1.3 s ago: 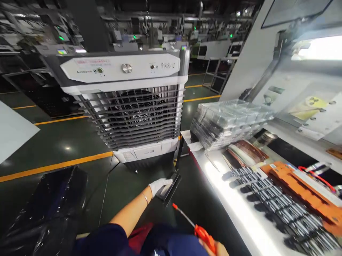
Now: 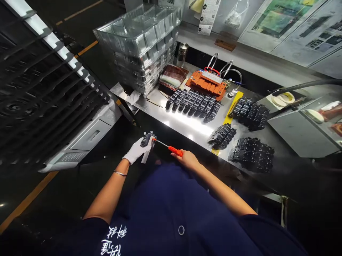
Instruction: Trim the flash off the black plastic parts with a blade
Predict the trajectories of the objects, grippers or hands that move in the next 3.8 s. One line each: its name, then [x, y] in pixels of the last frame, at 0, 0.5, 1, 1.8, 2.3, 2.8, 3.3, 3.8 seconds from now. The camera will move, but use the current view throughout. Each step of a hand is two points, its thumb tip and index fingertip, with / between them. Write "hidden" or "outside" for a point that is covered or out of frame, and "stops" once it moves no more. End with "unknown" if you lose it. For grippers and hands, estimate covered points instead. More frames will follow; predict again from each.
red-handled tool with thin metal shaft: [173, 149] [190, 157] [232, 159] [247, 148] [223, 158] [173, 164] [164, 156] [161, 160]
long black plastic part: [148, 144] [159, 145] [202, 129] [211, 130] stops
long black plastic part: [213, 112] [213, 112] [213, 112] [214, 112] [188, 131] [144, 148] [135, 145] [135, 142]
left hand: [151, 147]/[149, 138] [159, 149]/[162, 143] [214, 128]/[210, 126] [222, 121]/[219, 117] [192, 136]/[189, 132] [145, 142]/[146, 143] [134, 142]/[135, 140] [135, 135]/[135, 136]
right hand: [171, 153]/[177, 157] [189, 160]/[195, 167] [233, 163]/[232, 169] [247, 148]/[242, 156] [224, 162]/[223, 167] [172, 165]/[180, 167] [162, 160]/[170, 165] [159, 163]/[168, 168]

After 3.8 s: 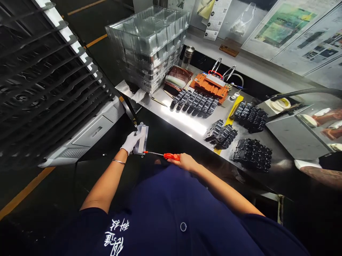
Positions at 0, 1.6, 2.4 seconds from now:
red-handled tool with thin metal shaft: [168, 156] [219, 151] [234, 150]
long black plastic part: [141, 139] [188, 129] [217, 126]
left hand: [142, 132]/[142, 133] [191, 129]/[188, 127] [217, 122]/[215, 119]
right hand: [167, 159]/[176, 165] [219, 153]/[221, 161] [233, 150]/[230, 156]

